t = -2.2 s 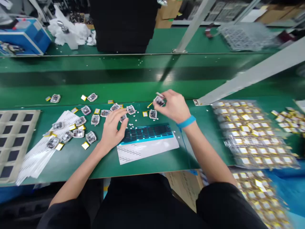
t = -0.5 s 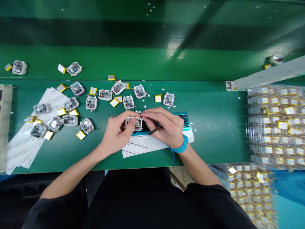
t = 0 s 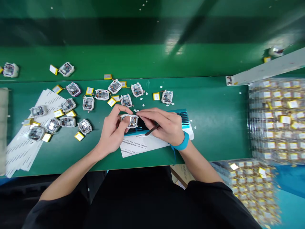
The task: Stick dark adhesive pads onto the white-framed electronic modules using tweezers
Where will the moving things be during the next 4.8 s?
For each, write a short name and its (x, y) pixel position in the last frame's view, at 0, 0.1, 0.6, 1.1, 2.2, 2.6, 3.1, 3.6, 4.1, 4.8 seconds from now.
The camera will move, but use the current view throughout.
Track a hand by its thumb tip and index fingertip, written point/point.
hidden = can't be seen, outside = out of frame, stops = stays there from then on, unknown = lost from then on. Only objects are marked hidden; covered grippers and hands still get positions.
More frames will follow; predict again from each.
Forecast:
white-framed module with yellow battery: (130, 121) (130, 121) (133, 123) (131, 125) (133, 156) (137, 154) (136, 151) (135, 151) (133, 150) (123, 130)
metal tweezers: (152, 130) (152, 130) (148, 135) (145, 140) (170, 144) (170, 148) (167, 145) (161, 145) (158, 143) (143, 129)
left hand: (129, 116)/(131, 115) (130, 116)/(130, 113) (134, 119)/(132, 119) (135, 121)/(132, 123) (137, 155)/(140, 155) (137, 153)/(140, 152) (137, 153)/(143, 142) (137, 159)/(141, 143) (133, 152)/(139, 142) (120, 136)/(127, 134)
right hand: (143, 118)/(136, 116) (142, 117)/(137, 116) (147, 121)/(134, 117) (143, 125)/(132, 118) (164, 141)/(154, 144) (161, 144)/(153, 147) (159, 142)/(153, 146) (152, 144)/(146, 148) (147, 143)/(142, 146) (134, 129)/(126, 127)

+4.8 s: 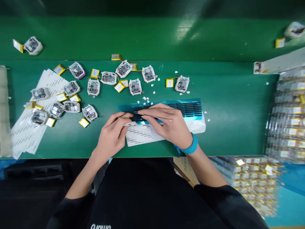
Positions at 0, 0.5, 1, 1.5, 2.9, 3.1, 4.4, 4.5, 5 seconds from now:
white-framed module with yellow battery: (134, 123) (123, 103) (123, 92) (125, 98) (101, 50) (96, 48) (63, 38) stops
white-framed module with yellow battery: (135, 87) (135, 87) (135, 87) (135, 87) (135, 87) (135, 87) (142, 104) (141, 104) (142, 108)
metal tweezers: (153, 117) (192, 106) (156, 130) (156, 124) (172, 117) (171, 116) (161, 112) (158, 112) (168, 102)
left hand: (127, 124)/(134, 122) (123, 102)/(129, 102) (126, 95)/(116, 99) (131, 98)/(119, 103) (114, 62)/(103, 50) unknown
right hand: (143, 117)/(134, 115) (169, 99)/(163, 90) (144, 121)/(132, 123) (148, 120)/(132, 123) (155, 109)/(152, 103) (157, 107)/(152, 101) (155, 105)/(149, 103) (154, 105)/(147, 102) (156, 100)/(152, 101)

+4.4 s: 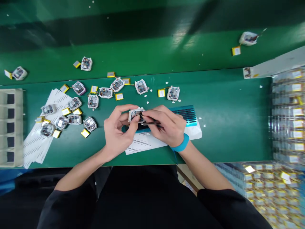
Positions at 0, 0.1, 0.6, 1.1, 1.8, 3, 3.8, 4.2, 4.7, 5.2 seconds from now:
white-framed module with yellow battery: (136, 115) (135, 115) (137, 118) (135, 120) (137, 121) (139, 120) (136, 147) (136, 147) (142, 146) (140, 145)
metal tweezers: (152, 123) (150, 122) (158, 113) (152, 114) (147, 115) (160, 108) (175, 145) (177, 143) (170, 141) (166, 139)
left hand: (144, 115)/(137, 109) (143, 113)/(134, 108) (142, 115)/(143, 112) (145, 117)/(143, 116) (143, 117)/(140, 115) (144, 118)/(142, 116) (136, 144)/(144, 144) (139, 144)/(145, 144) (144, 153)/(147, 139) (143, 152)/(145, 139)
right hand: (147, 116)/(140, 115) (146, 116)/(138, 114) (147, 111)/(143, 112) (145, 113)/(143, 113) (150, 111)/(138, 108) (139, 116)/(143, 115) (166, 140)/(159, 146) (173, 139)/(164, 145) (162, 137)/(155, 144) (158, 137)/(152, 142)

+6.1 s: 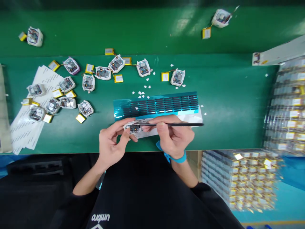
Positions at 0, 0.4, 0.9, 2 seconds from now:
white-framed module with yellow battery: (133, 128) (124, 118) (129, 115) (121, 81)
metal tweezers: (172, 125) (149, 109) (153, 105) (149, 113)
left hand: (131, 127)/(135, 120) (121, 118)/(127, 115) (127, 116)/(131, 117) (122, 84)/(111, 88)
right hand: (152, 120)/(145, 119) (138, 110)/(131, 110) (142, 103)/(131, 98) (141, 107)/(128, 106)

